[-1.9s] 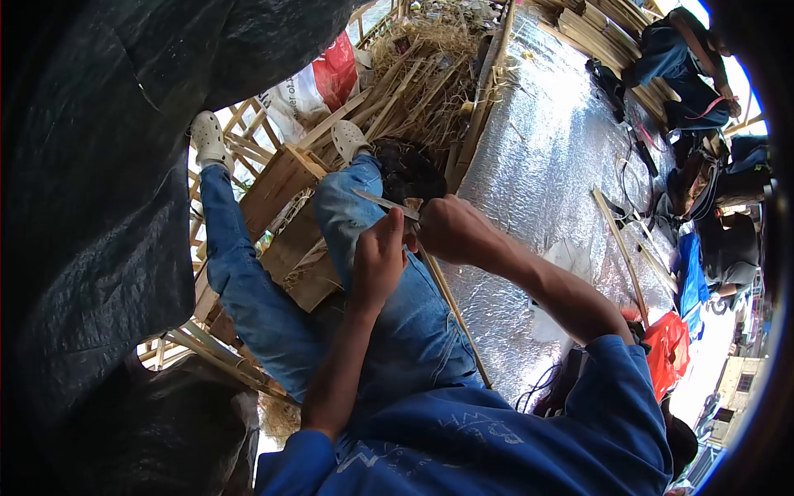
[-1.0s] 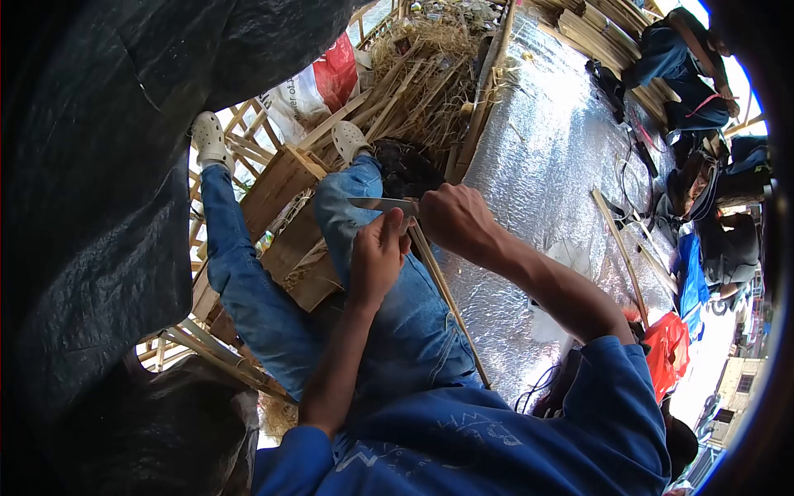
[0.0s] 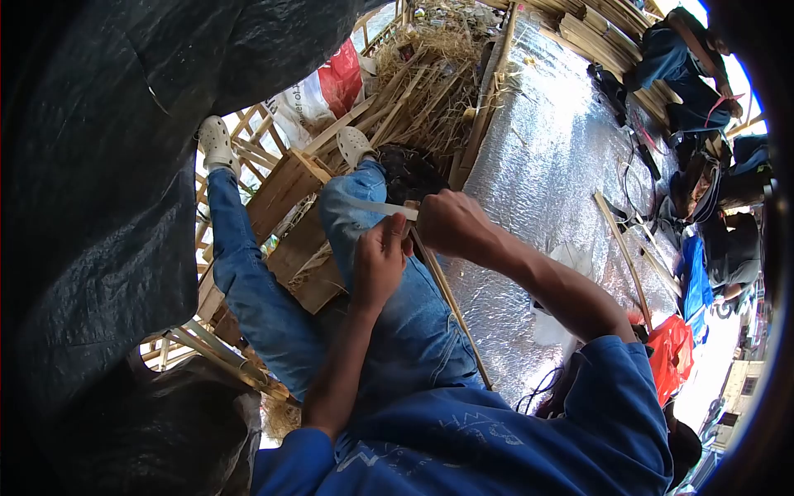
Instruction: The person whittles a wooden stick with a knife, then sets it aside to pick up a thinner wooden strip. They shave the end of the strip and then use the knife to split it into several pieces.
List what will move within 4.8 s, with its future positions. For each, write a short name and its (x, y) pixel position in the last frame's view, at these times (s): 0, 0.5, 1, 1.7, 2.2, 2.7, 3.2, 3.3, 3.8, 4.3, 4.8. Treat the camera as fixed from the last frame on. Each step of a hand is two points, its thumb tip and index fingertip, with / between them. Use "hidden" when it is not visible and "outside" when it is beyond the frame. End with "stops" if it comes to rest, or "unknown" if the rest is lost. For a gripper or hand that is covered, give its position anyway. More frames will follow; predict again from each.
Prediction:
knife with steel blade: (399, 211) (399, 210) (402, 211) (404, 214) (416, 215) (412, 211) (416, 213) (417, 212) (414, 212) (412, 209) (410, 207)
right hand: (431, 228)/(434, 236) (433, 229)/(433, 237) (426, 228)/(439, 238) (436, 234)/(440, 237) (445, 228)/(456, 235) (450, 224)/(453, 234) (444, 226)/(457, 235) (445, 224)/(455, 233) (445, 226)/(454, 236) (445, 217)/(449, 230) (441, 216)/(445, 224)

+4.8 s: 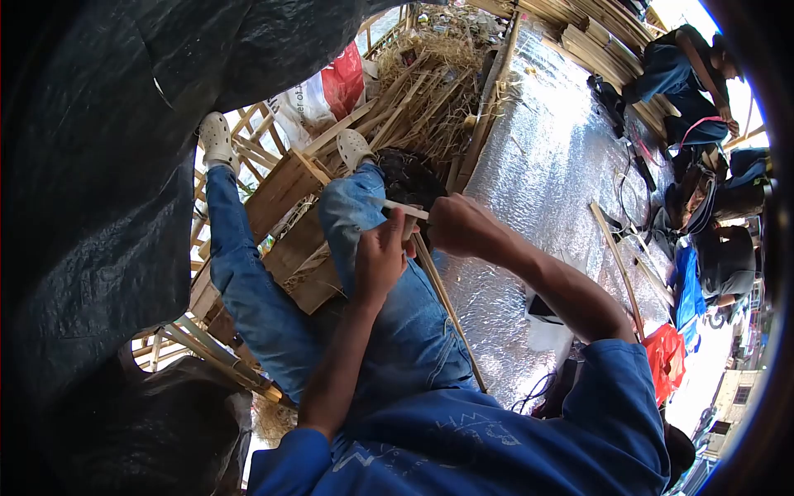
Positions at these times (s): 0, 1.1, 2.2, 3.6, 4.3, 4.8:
right hand: (443, 221)/(446, 229) (434, 225)/(437, 227) (431, 219)/(435, 229) (418, 218)/(428, 212) (418, 224)/(420, 207) (416, 223)/(405, 202)

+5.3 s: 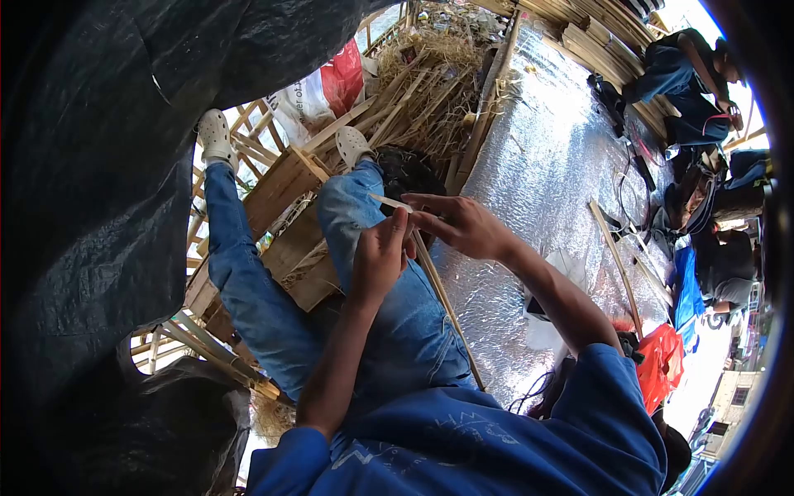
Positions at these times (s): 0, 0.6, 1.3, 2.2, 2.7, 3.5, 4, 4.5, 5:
right hand: (416, 214)/(407, 195) (416, 216)/(412, 205) (416, 219)/(414, 209) (416, 217)/(418, 203) (416, 219)/(419, 209) (415, 219)/(408, 200) (416, 219)/(413, 198) (414, 220)/(411, 204) (414, 220)/(410, 205)

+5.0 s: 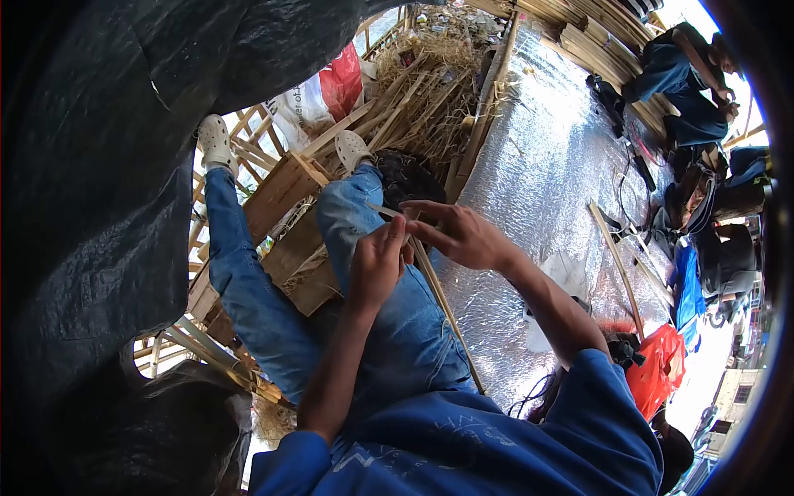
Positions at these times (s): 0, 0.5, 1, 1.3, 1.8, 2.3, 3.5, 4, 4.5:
knife with steel blade: (399, 215) (402, 213) (402, 213) (418, 234) (409, 229) (448, 200) (427, 212) (413, 224) (412, 222)
left hand: (397, 213)/(417, 236) (396, 215)/(418, 236) (395, 215)/(416, 237) (408, 234)/(415, 245) (402, 232)/(407, 250) (402, 233)/(415, 238) (403, 234)/(414, 246) (403, 239)/(411, 253) (403, 243)/(409, 255)
right hand: (411, 225)/(407, 210) (413, 226)/(418, 218) (412, 227)/(420, 220) (420, 245)/(441, 262) (415, 240)/(445, 256) (450, 225)/(450, 229) (442, 217)/(448, 226) (430, 230)/(437, 242) (426, 230)/(433, 239)

